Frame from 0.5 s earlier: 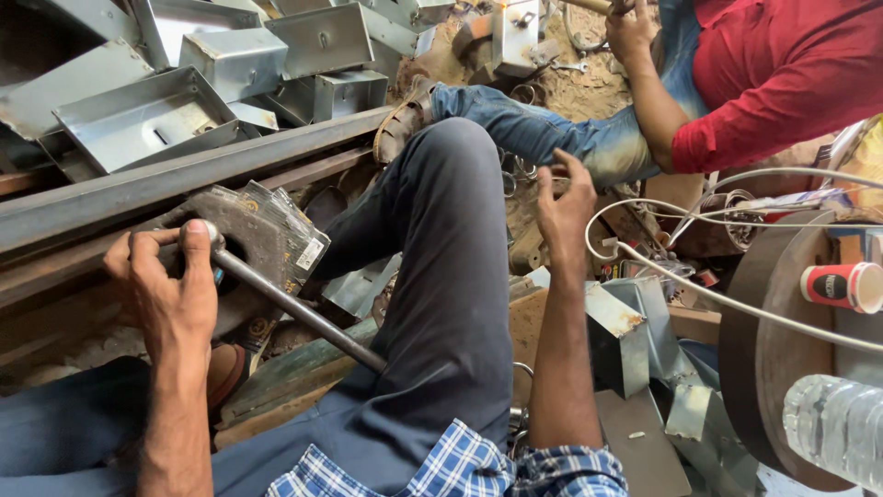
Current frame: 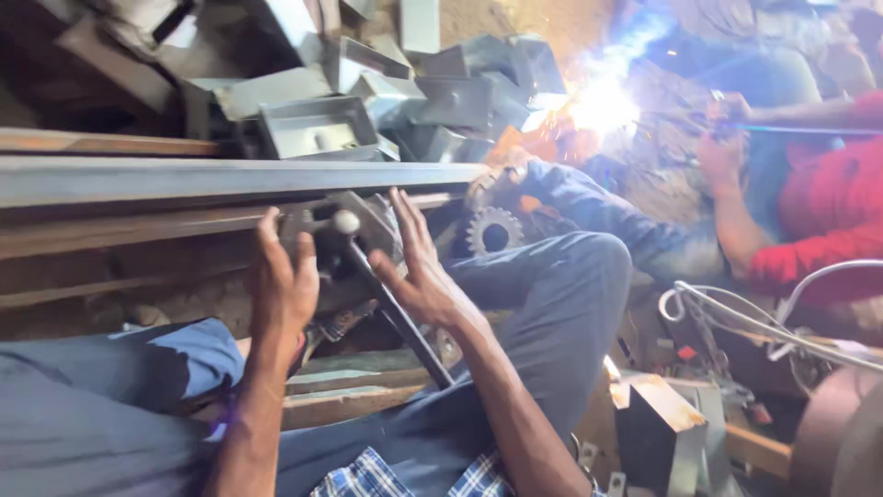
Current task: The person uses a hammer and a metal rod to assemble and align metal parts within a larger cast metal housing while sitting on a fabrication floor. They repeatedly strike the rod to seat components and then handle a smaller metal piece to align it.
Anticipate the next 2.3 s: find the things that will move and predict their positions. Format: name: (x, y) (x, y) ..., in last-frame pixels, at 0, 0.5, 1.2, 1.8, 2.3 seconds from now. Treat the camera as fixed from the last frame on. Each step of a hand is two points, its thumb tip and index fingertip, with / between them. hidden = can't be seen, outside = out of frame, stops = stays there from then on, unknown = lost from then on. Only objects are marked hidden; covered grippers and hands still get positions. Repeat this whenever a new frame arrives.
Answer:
left hand: (304, 235)/(272, 209) (331, 246)/(285, 210) stops
right hand: (374, 259)/(400, 196) (364, 282)/(366, 218) stops

